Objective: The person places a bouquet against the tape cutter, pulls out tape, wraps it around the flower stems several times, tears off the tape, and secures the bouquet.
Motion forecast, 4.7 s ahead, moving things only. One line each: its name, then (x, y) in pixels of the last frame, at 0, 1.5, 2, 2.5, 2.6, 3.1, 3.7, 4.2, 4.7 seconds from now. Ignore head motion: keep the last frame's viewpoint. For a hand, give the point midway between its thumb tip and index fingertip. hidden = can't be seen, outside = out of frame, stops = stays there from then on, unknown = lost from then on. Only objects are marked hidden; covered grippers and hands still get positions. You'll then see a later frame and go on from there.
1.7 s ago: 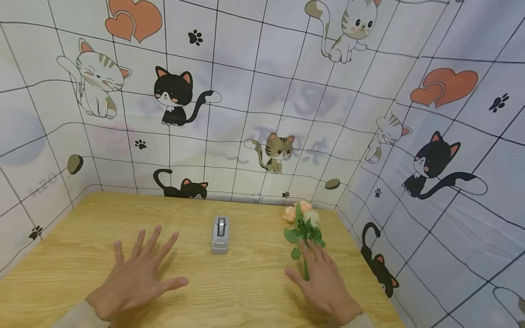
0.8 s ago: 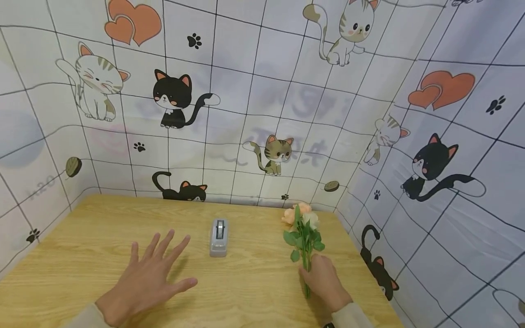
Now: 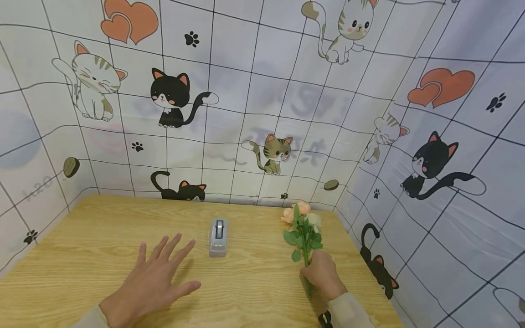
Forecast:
bouquet of peach and white roses: (304, 234) (286, 211) (259, 202) (230, 205) (226, 208) (207, 216) (186, 229) (169, 243) (156, 270)
left hand: (201, 262) (210, 260) (212, 259) (206, 254) (205, 253) (205, 247) (206, 242) (209, 241) (213, 239)
right hand: (313, 273) (307, 250) (283, 245) (261, 247) (257, 247) (244, 254) (229, 261) (222, 266) (218, 272)

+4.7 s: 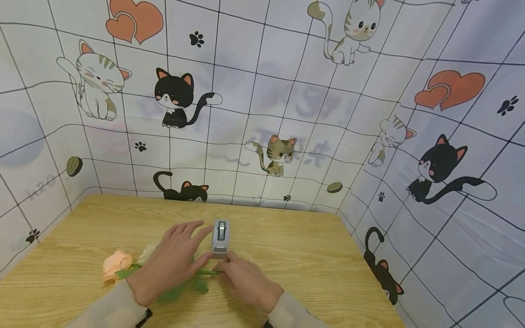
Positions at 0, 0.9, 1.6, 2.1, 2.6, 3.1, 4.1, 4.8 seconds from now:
right hand: (220, 275) (230, 257) (224, 245) (224, 244) (224, 242) (225, 247) (224, 272) (223, 273)

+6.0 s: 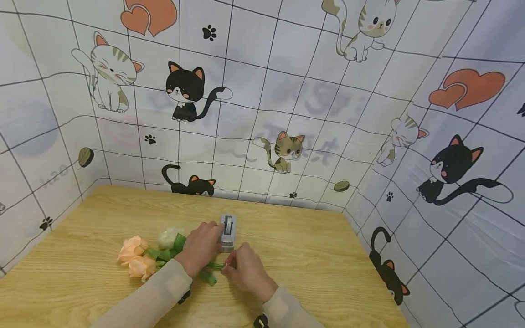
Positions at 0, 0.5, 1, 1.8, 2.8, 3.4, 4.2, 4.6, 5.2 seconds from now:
bouquet of peach and white roses: (168, 255) (167, 259) (157, 273) (165, 261) (164, 256) (161, 258) (162, 256) (164, 252) (166, 250)
left hand: (223, 240) (223, 240) (224, 240) (225, 261) (224, 272) (223, 273) (225, 266) (224, 266) (219, 262)
right hand: (227, 271) (228, 268) (224, 276) (231, 272) (229, 270) (229, 269) (229, 265) (231, 265) (234, 262)

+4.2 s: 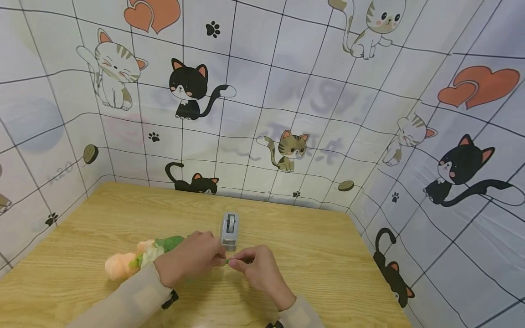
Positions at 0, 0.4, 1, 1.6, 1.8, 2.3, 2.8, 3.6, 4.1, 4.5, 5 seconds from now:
left hand: (227, 265) (226, 265) (221, 261) (223, 263) (224, 261) (225, 251) (223, 262) (219, 260) (219, 261) (223, 261) (228, 255)

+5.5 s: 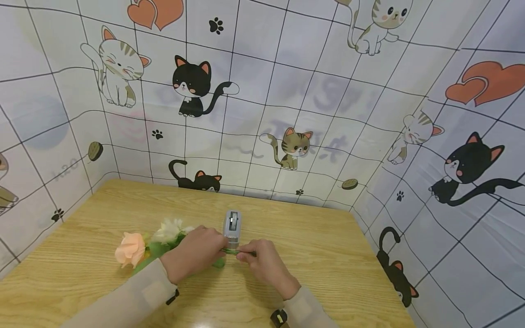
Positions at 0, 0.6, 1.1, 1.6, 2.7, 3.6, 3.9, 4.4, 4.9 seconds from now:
left hand: (228, 255) (224, 254) (224, 254) (229, 255) (230, 253) (227, 252) (224, 251) (228, 253) (231, 235)

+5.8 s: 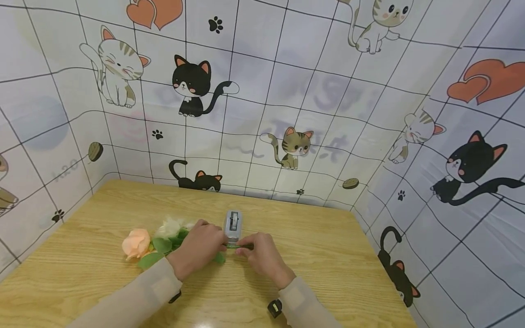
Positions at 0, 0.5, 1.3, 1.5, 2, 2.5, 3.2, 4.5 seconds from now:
bouquet of peach and white roses: (172, 243) (173, 243) (175, 242) (176, 242) (176, 241) (173, 243) (187, 227) (227, 189)
left hand: (229, 251) (228, 252) (229, 252) (230, 252) (227, 255) (228, 258) (227, 253) (242, 237)
right hand: (238, 250) (238, 248) (237, 250) (237, 251) (236, 254) (235, 257) (236, 269) (238, 251)

